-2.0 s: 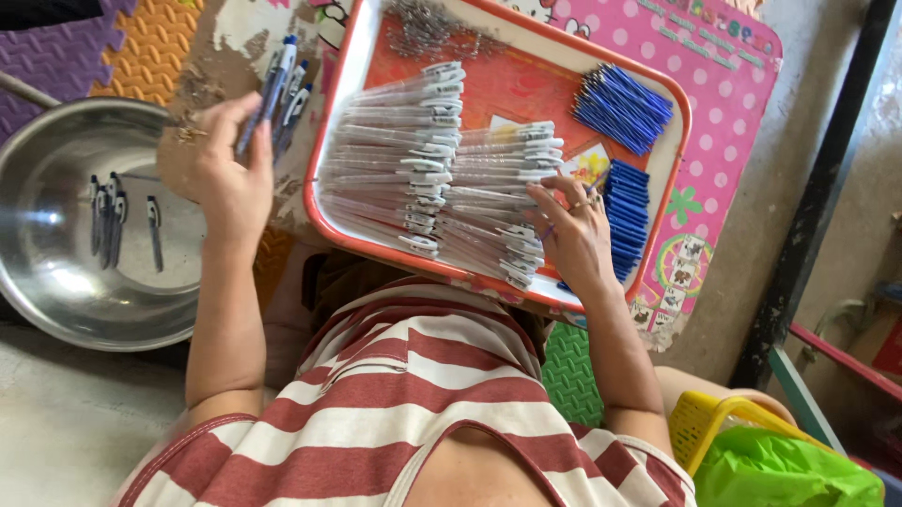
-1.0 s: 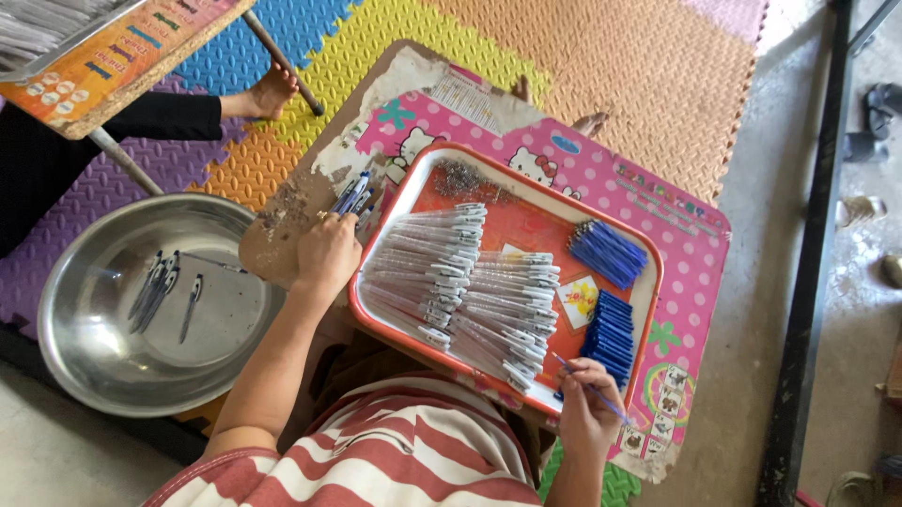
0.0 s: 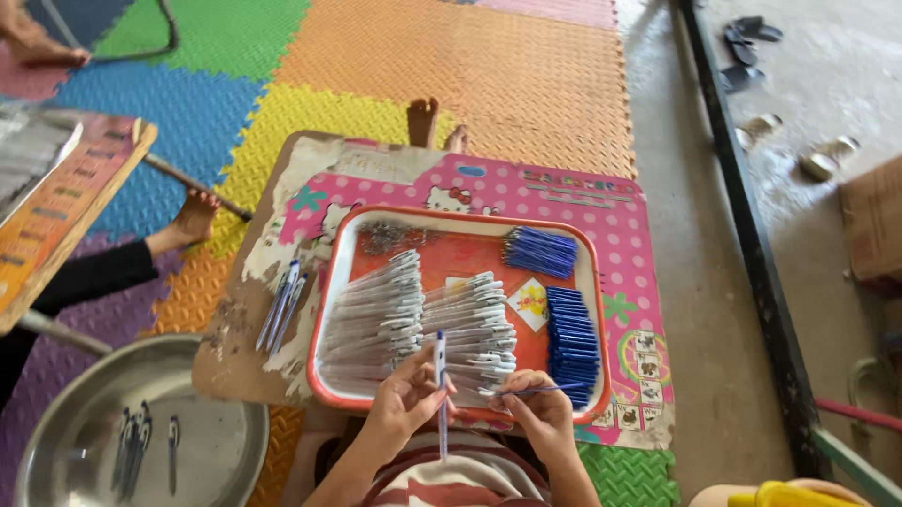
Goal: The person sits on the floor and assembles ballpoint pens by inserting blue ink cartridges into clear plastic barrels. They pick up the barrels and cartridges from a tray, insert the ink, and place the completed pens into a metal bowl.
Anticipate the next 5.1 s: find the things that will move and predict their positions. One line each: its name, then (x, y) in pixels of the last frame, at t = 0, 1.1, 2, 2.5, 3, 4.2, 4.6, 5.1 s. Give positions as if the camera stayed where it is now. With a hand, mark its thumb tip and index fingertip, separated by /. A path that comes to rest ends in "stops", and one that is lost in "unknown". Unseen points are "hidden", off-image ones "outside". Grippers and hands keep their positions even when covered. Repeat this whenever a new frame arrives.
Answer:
blue ink cartridge: (543, 390) (573, 369) (554, 355) (544, 391) (526, 347) (638, 366) (615, 408) (570, 389)
clear pen with white clip: (441, 392) (469, 352) (482, 365) (477, 357) (480, 376) (464, 405) (453, 398) (471, 406)
blue pen plunger: (440, 335) (459, 300) (487, 320) (479, 313) hidden (598, 323) (577, 376) hidden
blue ink cartridge: hidden hidden hidden hidden hidden (496, 348) (479, 341) (506, 358)
left hand: (441, 394)/(440, 341) (471, 367)/(460, 311) (491, 391)/(478, 330) (479, 383)/(470, 329) (483, 392)/(491, 360) (463, 414)/(475, 380) (452, 404)/(461, 372) (469, 417)/(481, 378)
right hand: (507, 398)/(513, 390) (516, 366)/(531, 356) (498, 366)/(524, 360) (486, 364)/(504, 374) (490, 339)/(488, 343) (608, 330)/(609, 317) (596, 377)/(594, 371) (541, 365)/(537, 360)

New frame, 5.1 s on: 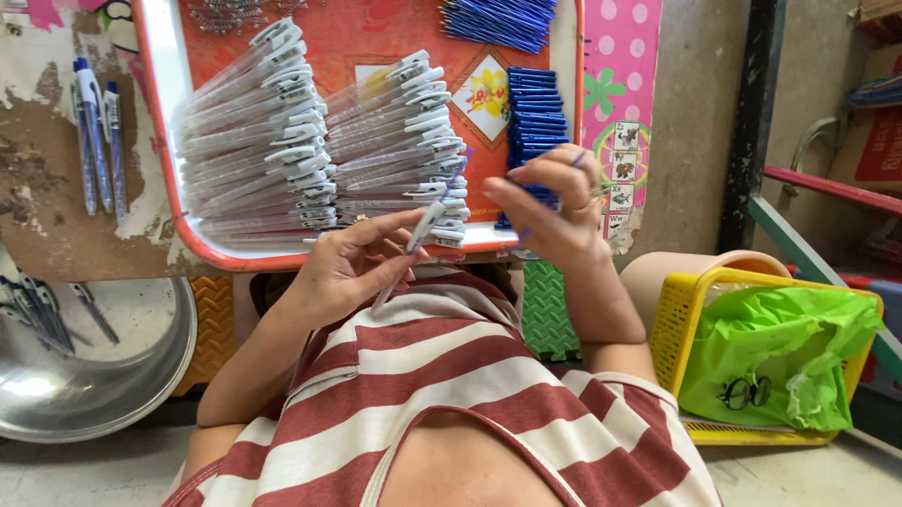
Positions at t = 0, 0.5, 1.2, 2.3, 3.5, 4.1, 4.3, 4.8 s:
blue ink cartridge: (536, 218) (481, 222) (484, 226) (527, 218) (529, 69) (493, 193) (478, 195) (559, 222)
clear pen with white clip: (410, 251) (357, 232) (250, 165) hidden (254, 59) (401, 170) (397, 157) hidden
clear pen with white clip: (116, 149) (116, 149) (116, 149) (116, 149) (116, 149) (116, 149) (116, 149) (111, 130)
blue ink cartridge: (451, 183) (406, 223) (423, 208) (468, 181) (478, 19) hidden hidden hidden
left hand: (409, 263)/(420, 213) (395, 241)/(409, 207) (269, 179)/(291, 156) outside (272, 65)/(270, 54) (86, 121)/(45, 85) (71, 161)/(29, 136) (147, 151)/(120, 136)
right hand: (499, 189)/(493, 185) (439, 212)/(436, 208) (442, 211)/(439, 206) (489, 194)/(488, 183) (494, 39)/(491, 25) (460, 159)/(453, 149) (451, 165)/(443, 151) (546, 189)/(503, 181)

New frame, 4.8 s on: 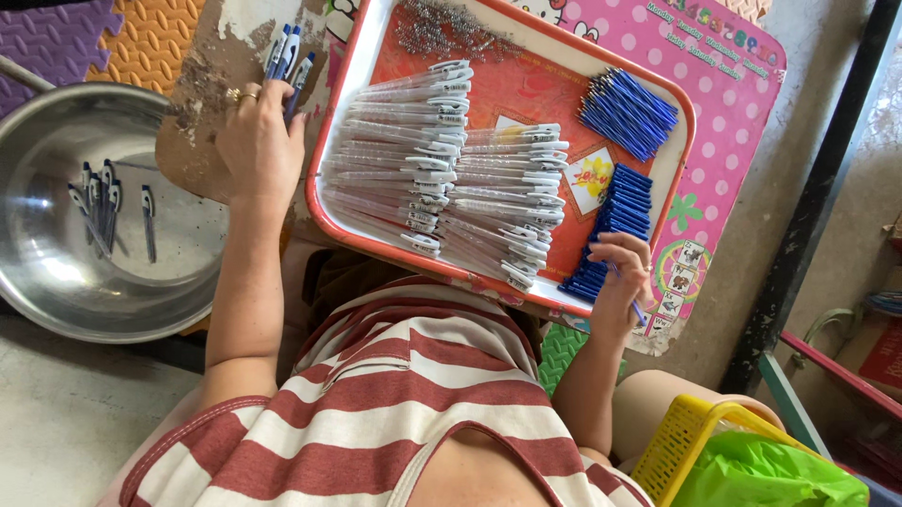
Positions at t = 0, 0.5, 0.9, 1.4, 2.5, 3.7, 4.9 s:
blue ink cartridge: (634, 303) (631, 278) (606, 300) (605, 286) (626, 291) (659, 288) (557, 291)
clear pen with white clip: (296, 87) (344, 155) (505, 266) (520, 276) (531, 271) (569, 276) (520, 217)
blue pen plunger: (310, 56) (317, 86) (502, 209) (526, 237) (541, 228) (624, 245) hidden
blue ink cartridge: hidden hidden hidden hidden hidden (487, 279) (519, 264)
left hand: (301, 113)/(290, 94) (364, 182)/(349, 127) (498, 297)/(511, 219) (509, 307)/(523, 241) (515, 304)/(537, 253) (483, 294)/(509, 243) (488, 228)/(495, 213)
right hand: (637, 270)/(592, 251) (591, 265)/(605, 270) (532, 283)/(562, 287) (535, 282)/(565, 282) (648, 270)/(600, 229) (646, 258)/(647, 251) (519, 271)/(523, 264)

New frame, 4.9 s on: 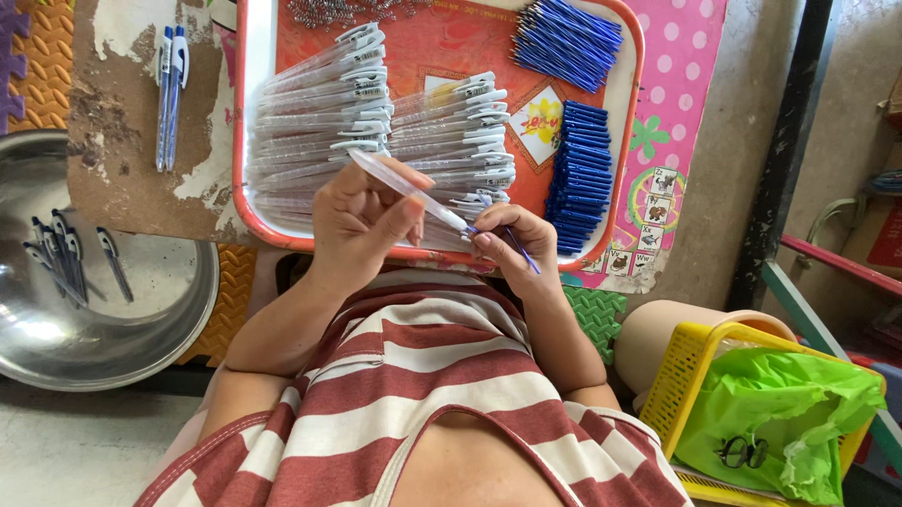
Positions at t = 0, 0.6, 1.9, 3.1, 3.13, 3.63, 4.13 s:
blue ink cartridge: (521, 249) (535, 230) (598, 219) (560, 233) (563, 231) (514, 231) (525, 230)
clear pen with white clip: (409, 192) (339, 155) hidden (499, 173) (499, 181) (445, 201) hidden
blue ink cartridge: (469, 231) (485, 220) (556, 177) hidden hidden hidden hidden
left hand: (416, 203)/(423, 184) (376, 173)/(368, 160) outside (375, 196)/(364, 155) (349, 187)/(341, 150) (270, 176)/(269, 154) (195, 113)/(186, 98)
right hand: (478, 236)/(481, 229) (494, 226)/(500, 222) (571, 183)/(573, 176) (518, 202)/(520, 187) (524, 201)/(526, 186) (482, 207)/(485, 189) (491, 209)/(493, 194)

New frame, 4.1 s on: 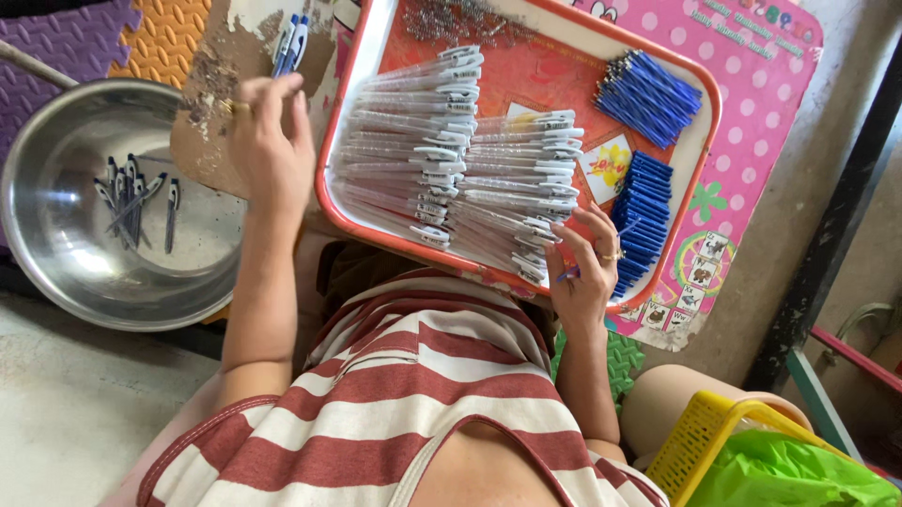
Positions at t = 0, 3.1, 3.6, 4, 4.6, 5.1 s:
blue ink cartridge: (578, 268) hidden hidden hidden (711, 318) (656, 293)
clear pen with white clip: (293, 56) hidden hidden hidden hidden (511, 190)
blue pen plunger: (306, 20) hidden hidden hidden hidden (547, 139)

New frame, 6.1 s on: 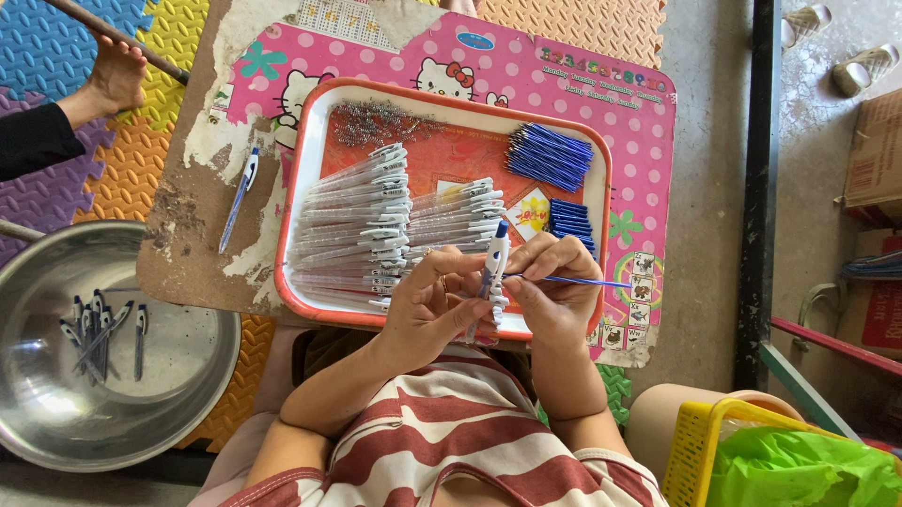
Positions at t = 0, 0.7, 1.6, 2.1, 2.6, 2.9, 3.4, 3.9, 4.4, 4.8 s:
blue ink cartridge: (568, 280) (571, 285) (548, 242) (642, 245) (642, 295) (618, 315) (618, 318) (583, 284) (541, 298) (540, 298)
clear pen with white clip: (489, 277) (491, 273) (483, 280) (481, 299) (444, 272) (448, 271) (461, 271) (478, 277) (438, 204) (417, 186)
blue pen plunger: (502, 228) (506, 229) (547, 214) (575, 204) (600, 245) (578, 278) hidden hidden hidden hidden
blue ink cartridge: hidden hidden hidden (521, 259) (446, 270) (449, 269) (463, 269) (484, 275) (488, 266) (486, 262)
left hand: (486, 304)/(483, 256) (481, 302)/(485, 258) (472, 295)/(493, 264) (462, 303)/(495, 288) (431, 281)/(453, 264) (436, 279)/(460, 263) (446, 287)/(470, 265) (426, 244)/(499, 262) (449, 212)/(451, 198) (433, 192)/(435, 185)
right hand: (502, 281)/(535, 277) (503, 281)/(530, 280) (500, 233)/(499, 237) (632, 166)/(579, 188) (620, 251)/(618, 247) (594, 283)/(594, 278) (593, 287)/(599, 274) (547, 257)/(538, 250) (495, 274)/(495, 265) (493, 272)/(492, 264)

